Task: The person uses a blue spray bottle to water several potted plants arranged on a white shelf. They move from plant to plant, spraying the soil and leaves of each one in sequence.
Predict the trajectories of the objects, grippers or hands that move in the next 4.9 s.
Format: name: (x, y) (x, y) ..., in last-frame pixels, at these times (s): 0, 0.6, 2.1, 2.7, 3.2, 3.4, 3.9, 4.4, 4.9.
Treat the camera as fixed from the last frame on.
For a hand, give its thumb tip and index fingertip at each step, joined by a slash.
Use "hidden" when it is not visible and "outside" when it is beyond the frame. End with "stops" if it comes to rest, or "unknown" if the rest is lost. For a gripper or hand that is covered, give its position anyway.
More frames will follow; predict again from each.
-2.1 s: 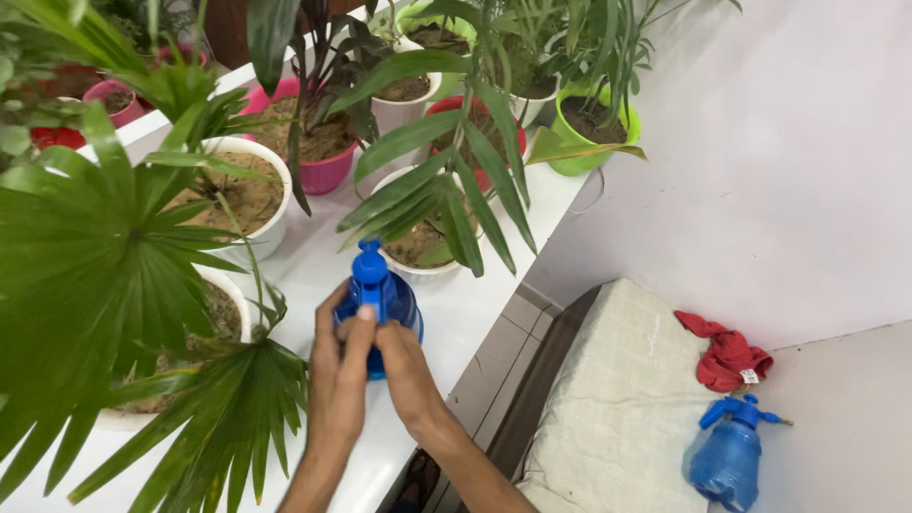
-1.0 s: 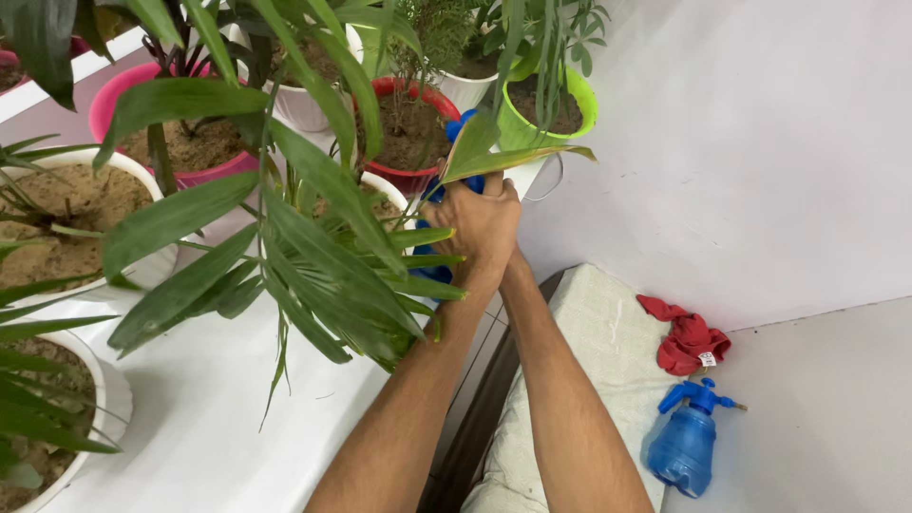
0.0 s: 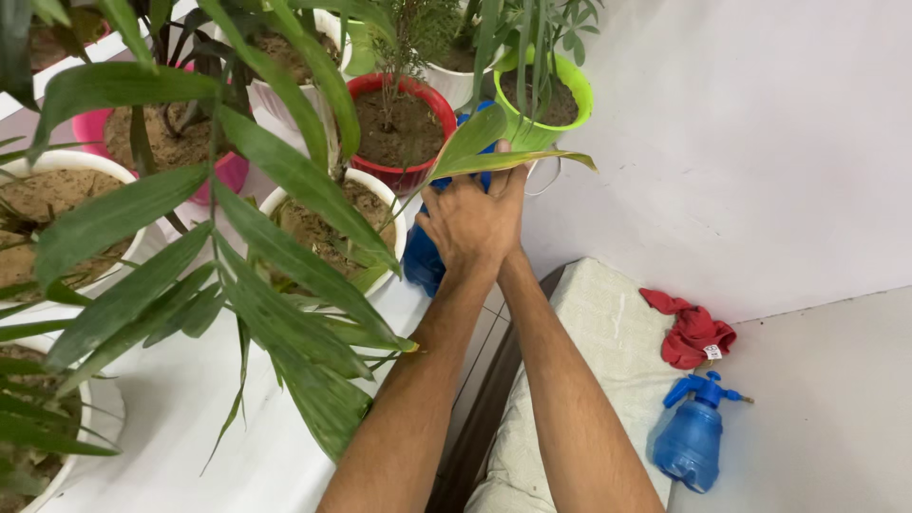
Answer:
blue pump spray bottle: (445, 214) (504, 175) (503, 176) (504, 175) (505, 171) (500, 171) stops
left hand: (526, 167)/(470, 171) (596, 119)/(535, 129) (529, 120)/(498, 123) (534, 132)/(525, 116) (499, 119)/(485, 116) (503, 117)/(490, 115) (506, 115)/(489, 117) (509, 114)/(490, 120) (523, 111)/(502, 120)
right hand: (484, 177)/(465, 182) (536, 128)/(523, 140) (505, 125)/(495, 127) (506, 113)/(491, 138) (503, 113)/(492, 130) (489, 123)/(498, 126) (479, 141)/(484, 140) (491, 134)/(488, 139) (489, 131)/(489, 138)

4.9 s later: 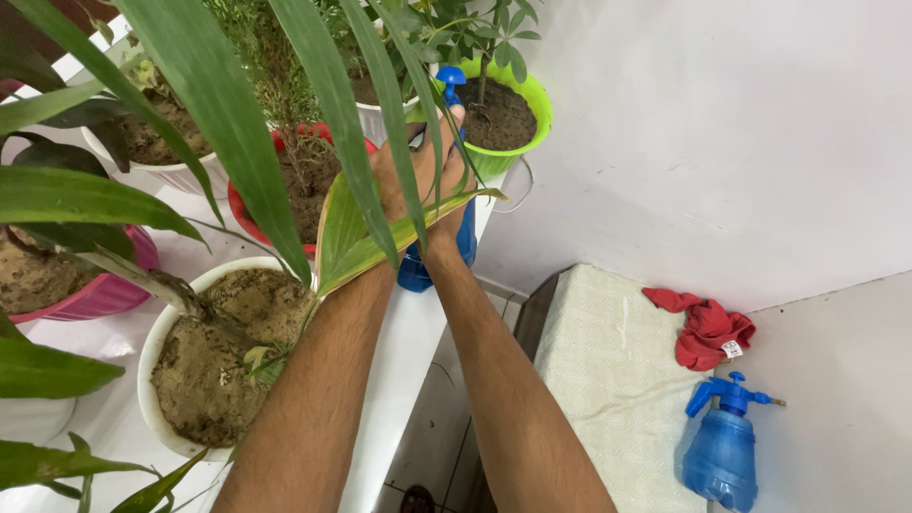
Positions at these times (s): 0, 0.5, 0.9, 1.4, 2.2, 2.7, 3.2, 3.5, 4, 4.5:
left hand: (454, 130)/(435, 139) (449, 131)/(429, 146) (451, 127)/(430, 145) (457, 122)/(434, 153) (484, 126)/(469, 127) (463, 133)/(451, 122) (445, 129)/(429, 125) (427, 142)/(410, 139) (434, 137)/(412, 137) (436, 137)/(412, 140)
right hand: (425, 151)/(429, 157) (427, 149)/(442, 144) (429, 149)/(431, 151) (424, 139)/(428, 153) (444, 133)/(441, 155) (443, 136)/(439, 159) (438, 140)/(439, 155) (428, 147)/(437, 155) (417, 151)/(429, 146) (409, 154)/(433, 119)

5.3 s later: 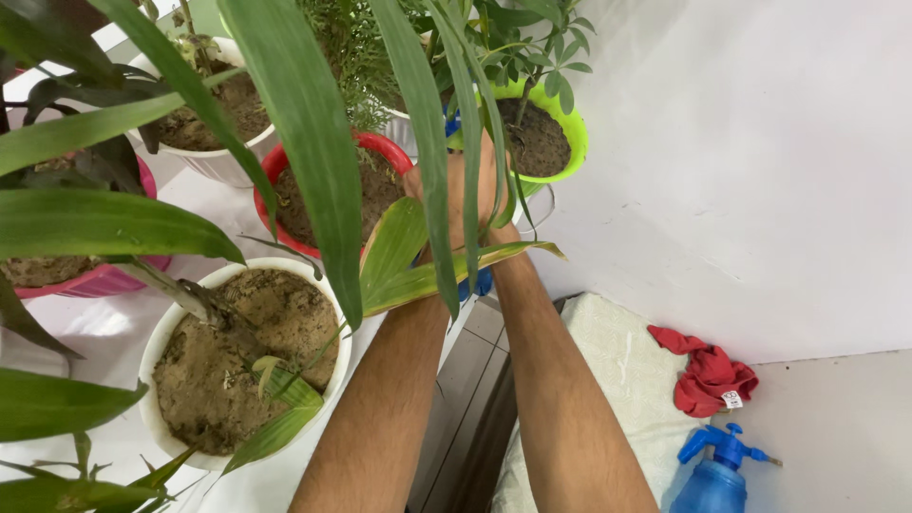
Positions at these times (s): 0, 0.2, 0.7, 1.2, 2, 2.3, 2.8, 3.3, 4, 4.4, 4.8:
blue pump spray bottle: (459, 214) (456, 219) (458, 215) (461, 218) (460, 219) (459, 218) (461, 214) (456, 231) (401, 318) (379, 304) (384, 302)
left hand: (470, 167)/(438, 168) (467, 170)/(433, 170) (470, 159)/(433, 164) (476, 149)/(436, 157) (484, 124)/(439, 138) (480, 123)/(438, 140) (470, 134)/(433, 140) (488, 171)/(456, 156) (511, 278)/(439, 240) (437, 216)/(374, 231) (455, 254)/(383, 255)
right hand: (437, 170)/(455, 161) (433, 163)/(451, 151) (445, 153)/(459, 132) (445, 155)/(455, 142) (450, 150)/(456, 133) (440, 155)/(455, 135) (436, 162)/(456, 143) (451, 182)/(467, 168) (473, 262)/(449, 233) (437, 233)/(419, 202) (403, 256)/(409, 229)

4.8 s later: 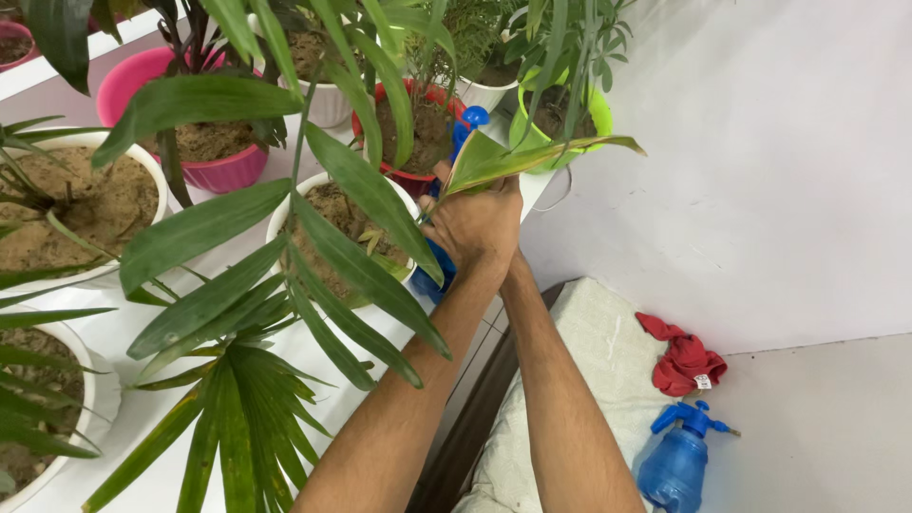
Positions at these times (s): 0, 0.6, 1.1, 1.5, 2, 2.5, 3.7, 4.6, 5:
left hand: (520, 172)/(459, 174) (505, 156)/(445, 169) (510, 166)/(454, 167) (509, 162)/(452, 159) (519, 164)/(459, 162) (524, 169)/(479, 164) (523, 173)/(483, 163) (525, 171)/(476, 162) (528, 178)/(477, 165)
right hand: (464, 186)/(470, 167) (528, 166)/(464, 170) (513, 155)/(472, 165) (516, 149)/(467, 166) (532, 147)/(478, 160) (534, 149)/(477, 160) (531, 148)/(480, 160) (534, 151)/(486, 155) (530, 146)/(486, 156)

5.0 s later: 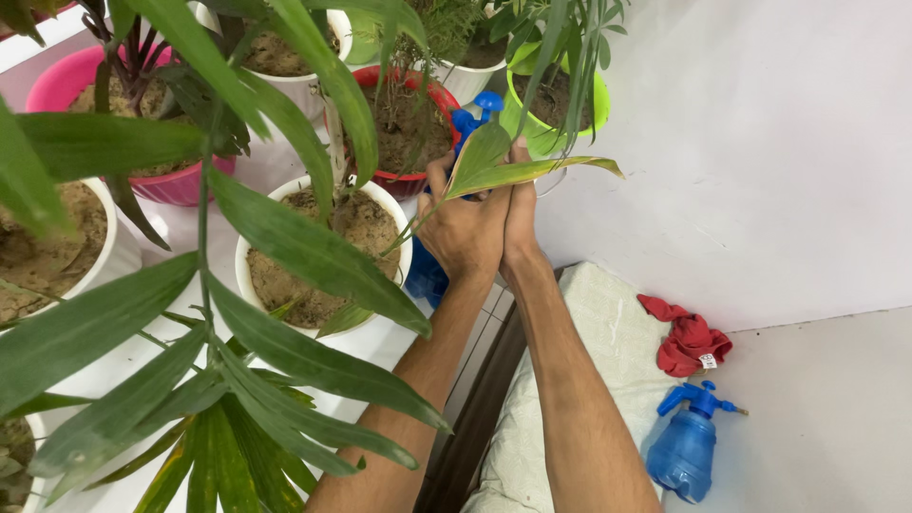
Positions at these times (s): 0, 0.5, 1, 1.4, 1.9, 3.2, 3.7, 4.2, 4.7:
blue pump spray bottle: (447, 214) (478, 216) (519, 159) (517, 157) (520, 152) (496, 153) (502, 146) stops
left hand: (522, 177)/(465, 163) (531, 171)/(491, 160) (574, 121)/(546, 87) (561, 121)/(529, 103) (532, 108)/(500, 109) (537, 130)/(509, 130) (517, 115)/(491, 125) (517, 88)/(491, 104) (521, 82)/(493, 102)
right hand: (523, 141)/(475, 153) (547, 154)/(503, 151) (549, 105)/(518, 119) (546, 86)/(508, 107) (546, 81)/(509, 105) (493, 133)/(503, 124) (523, 117)/(507, 122) (512, 104)/(495, 111) (513, 104)/(490, 118)

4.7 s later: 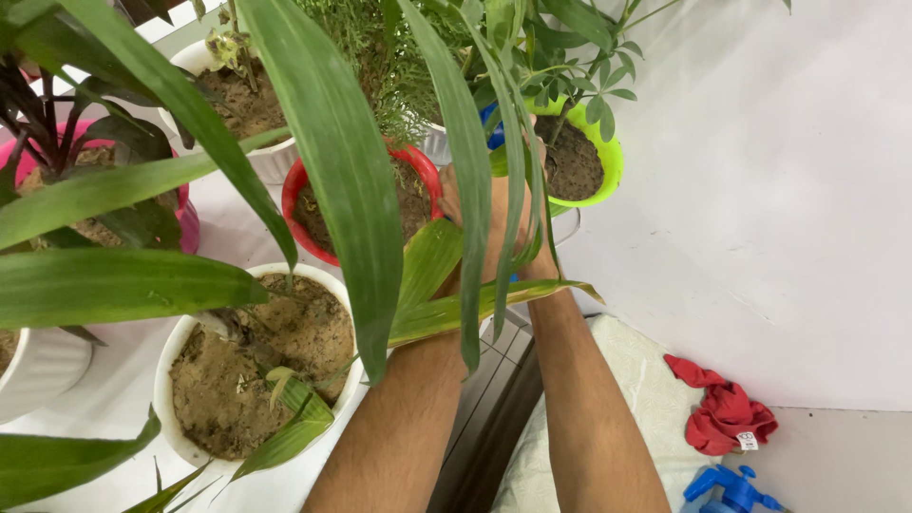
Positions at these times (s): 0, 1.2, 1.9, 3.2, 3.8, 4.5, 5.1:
right hand: (507, 152)/(480, 167) (514, 162)/(502, 150) (499, 173)/(497, 162) (507, 159)/(496, 152) (507, 161)/(497, 153) (489, 177)/(495, 164) (576, 137)/(533, 139)

